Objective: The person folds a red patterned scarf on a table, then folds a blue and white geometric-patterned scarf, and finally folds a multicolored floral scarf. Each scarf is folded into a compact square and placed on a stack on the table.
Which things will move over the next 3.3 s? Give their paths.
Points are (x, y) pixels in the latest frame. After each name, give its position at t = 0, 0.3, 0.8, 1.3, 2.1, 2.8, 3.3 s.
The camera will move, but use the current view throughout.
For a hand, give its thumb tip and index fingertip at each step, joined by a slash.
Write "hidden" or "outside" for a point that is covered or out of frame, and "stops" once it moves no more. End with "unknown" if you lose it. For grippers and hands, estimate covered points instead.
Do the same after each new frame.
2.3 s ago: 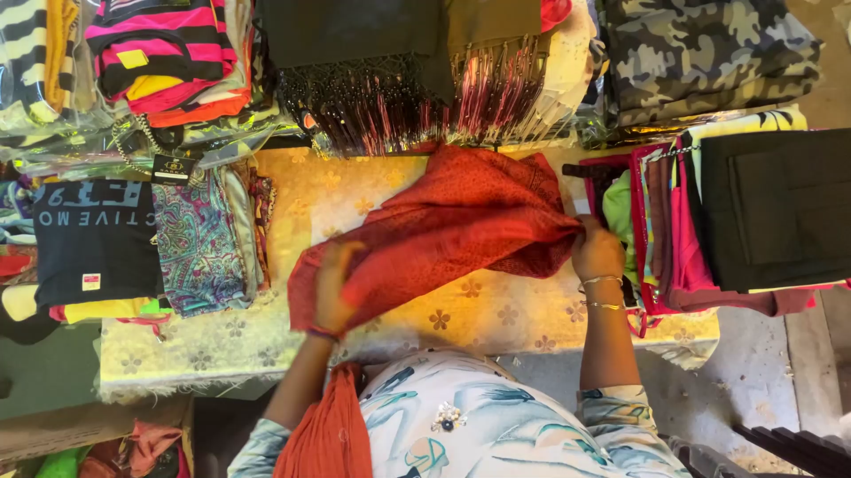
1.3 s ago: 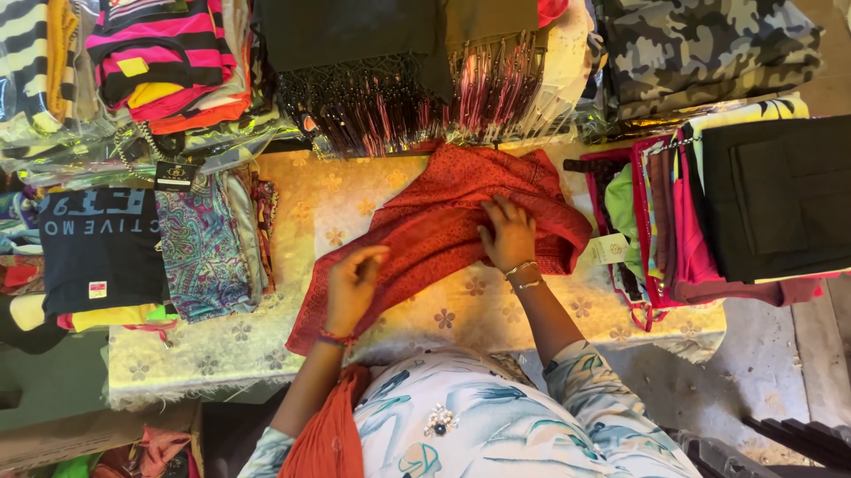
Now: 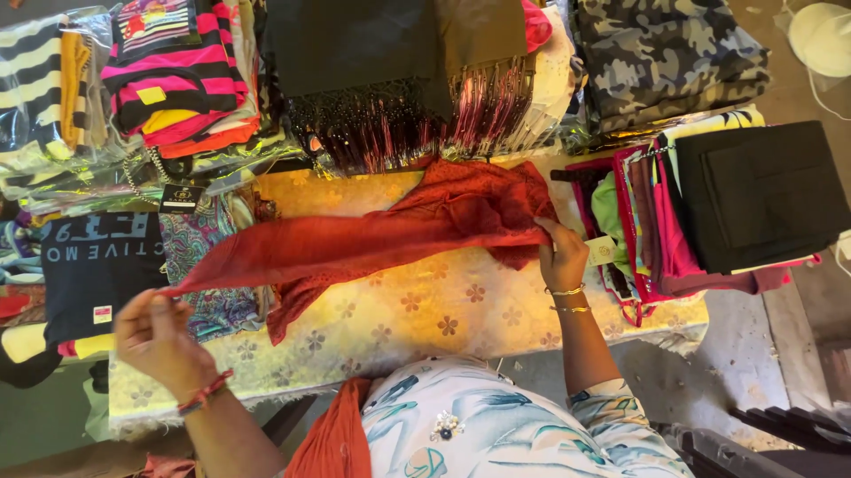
red patterned scarf: (392, 239) (343, 232) (319, 248) (358, 250) (361, 249) (288, 215) (289, 210)
left hand: (160, 294)/(153, 291) (64, 328)/(51, 329) (44, 349)/(27, 348) (292, 272)/(293, 270) (315, 250)/(320, 242) (288, 250)/(288, 248) (249, 258)/(248, 255)
right hand: (546, 240)/(540, 220) (566, 242)/(565, 218) (561, 236)/(562, 236) (499, 240)/(498, 237) (527, 252)/(526, 226) (505, 251)/(509, 232) (424, 232)/(429, 217)

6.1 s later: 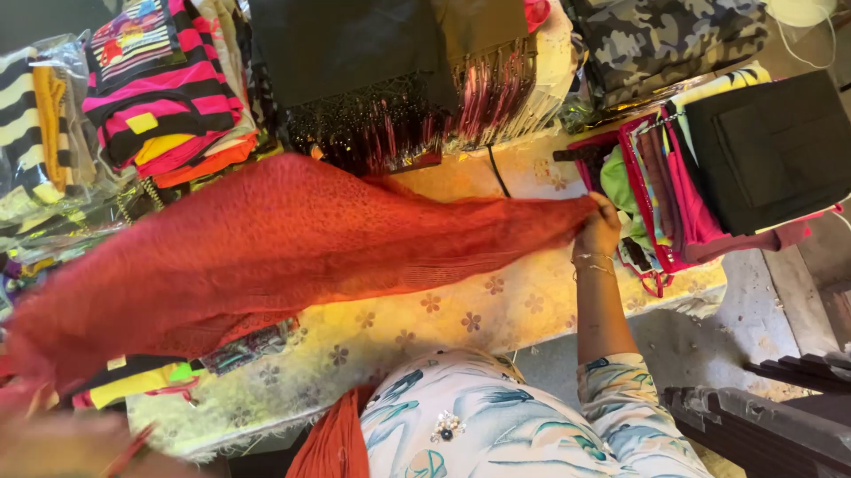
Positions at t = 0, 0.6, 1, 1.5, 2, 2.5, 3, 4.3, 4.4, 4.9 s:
red patterned scarf: (299, 252) (317, 268) (308, 269) (319, 256) (307, 281) (299, 271) (346, 274) (322, 237) (308, 231) (336, 243)
left hand: (18, 383)/(26, 366) (467, 276)/(470, 270) (446, 251)/(449, 245) (447, 269)/(451, 262) (456, 276)/(458, 270) (439, 269)/(442, 261) (327, 252)/(328, 244) (121, 352)/(101, 360) (116, 358)/(91, 376) (415, 320)/(421, 312)
right hand: (587, 209)/(590, 191) (491, 244)/(482, 232) (481, 285)/(470, 263) (493, 244)/(491, 241) (472, 271)/(464, 260) (477, 235)/(478, 229) (467, 272)/(457, 230) (530, 160)/(506, 128) (525, 177)/(496, 150) (530, 199)/(545, 167)

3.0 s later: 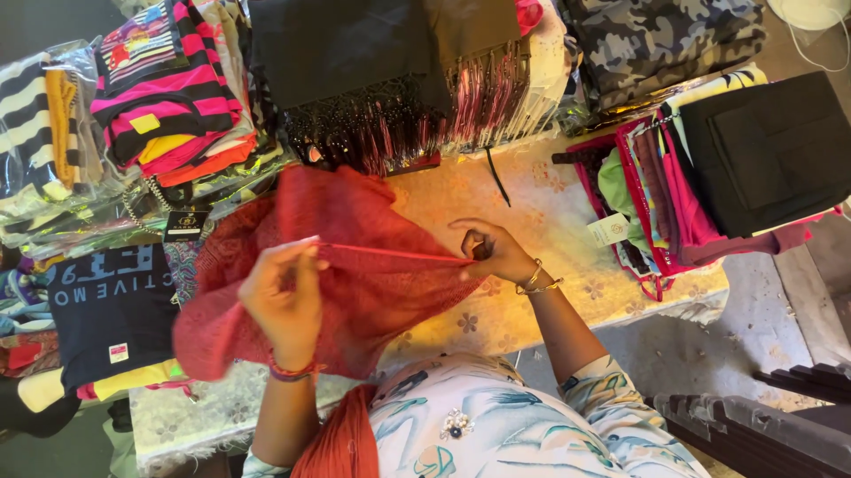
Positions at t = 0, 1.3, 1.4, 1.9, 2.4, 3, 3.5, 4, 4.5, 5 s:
red patterned scarf: (339, 272) (312, 235) (298, 229) (332, 242) (354, 278) (352, 291) (359, 263) (395, 231) (401, 232) (387, 235)
left hand: (317, 250)/(318, 242) (115, 347)/(97, 354) (110, 352)/(86, 368) (407, 318)/(413, 310) (511, 289)/(517, 283) (510, 298)/(505, 281) (433, 276)/(427, 261) (379, 204)/(372, 183) (404, 252)/(397, 225) (445, 232)/(439, 209)
right hand: (463, 271)/(452, 229) (522, 158)/(498, 127) (518, 176)/(488, 149) (528, 198)/(543, 165) (499, 300)/(492, 264) (524, 281)/(520, 274) (564, 223)/(565, 217) (601, 220)/(601, 215) (598, 244)/(599, 242) (596, 255)/(597, 253)

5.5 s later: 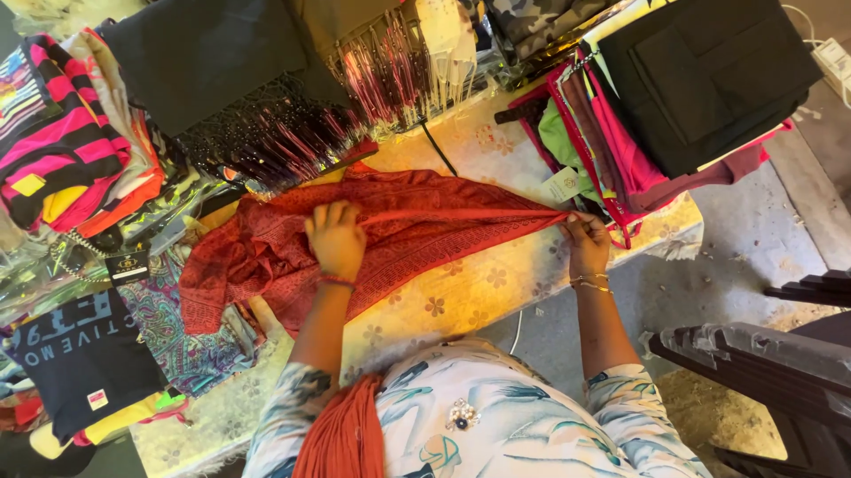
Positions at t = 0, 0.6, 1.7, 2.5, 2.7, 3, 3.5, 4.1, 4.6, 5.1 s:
red patterned scarf: (366, 236) (345, 239) (347, 240) (340, 243) (342, 244) (341, 244) (337, 248) (332, 251) (334, 248) (327, 235)
left hand: (357, 225)/(358, 210) (320, 307)/(319, 300) (305, 312)/(311, 305) (302, 299)/(298, 290) (283, 300)/(276, 294) (270, 304)/(261, 291) (224, 318)/(220, 313) (257, 316)/(251, 310) (243, 316)/(238, 302) (169, 321)/(160, 319)
right hand: (571, 217)/(572, 214) (566, 209)/(568, 207) (569, 205)/(569, 203) (568, 206)/(569, 204) (569, 206)/(569, 204) (564, 205)/(565, 204) (557, 174)/(558, 171) (569, 161)/(570, 157) (566, 161)/(567, 158) (564, 150)/(561, 149)

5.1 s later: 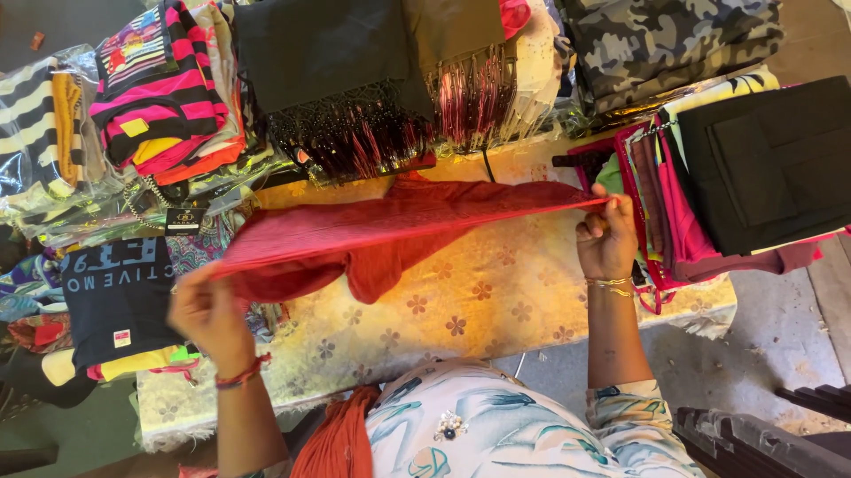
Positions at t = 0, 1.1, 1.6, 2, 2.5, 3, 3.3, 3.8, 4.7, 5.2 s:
red patterned scarf: (386, 228) (320, 260) (301, 269) (330, 254) (336, 272) (333, 272) (338, 272) (375, 273) (342, 260) (342, 256)
left hand: (223, 275)/(216, 270) (358, 304)/(358, 294) (379, 285)/(376, 280) (355, 286)/(354, 280) (426, 289)/(429, 278) (455, 292)/(453, 285) (449, 309)/(444, 290) (476, 334)/(488, 314) (473, 254)/(467, 238) (470, 253)/(471, 238)
right hand: (618, 202)/(616, 199) (637, 193)/(630, 191) (562, 219)/(571, 214) (576, 233)/(584, 228) (475, 278)/(472, 247) (456, 293)/(451, 279) (479, 271)/(475, 263) (523, 228)/(517, 219) (488, 244)/(488, 236) (483, 250)/(482, 244)

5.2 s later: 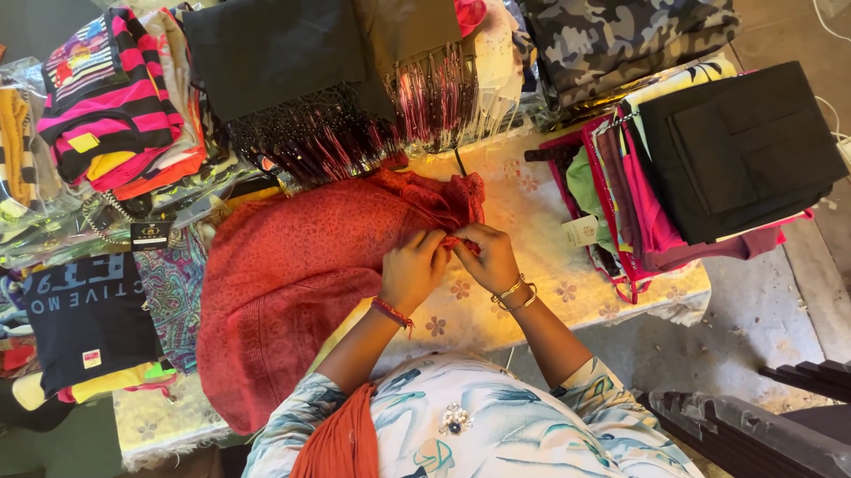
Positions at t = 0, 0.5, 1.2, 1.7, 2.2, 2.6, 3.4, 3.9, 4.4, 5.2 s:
red patterned scarf: (312, 259) (314, 251) (387, 226) (382, 246) (403, 237) (405, 236) (404, 241) (398, 241) (397, 240) (400, 227)
left hand: (443, 247)/(442, 232) (357, 231)/(353, 211) (260, 271)/(248, 241) (269, 271)/(257, 248) (360, 260)/(360, 257) (379, 260)/(367, 239) (349, 263)/(351, 260) (369, 325)/(370, 310) (368, 331)/(371, 320) (337, 286)/(333, 283)
right hand: (456, 244)/(455, 237) (465, 241)/(466, 235) (559, 215)/(561, 211) (558, 220)/(560, 219) (552, 229)/(555, 224) (548, 235)/(551, 230) (543, 236)/(546, 231) (542, 234)/(545, 228) (543, 235)/(545, 229) (544, 227)/(545, 223)

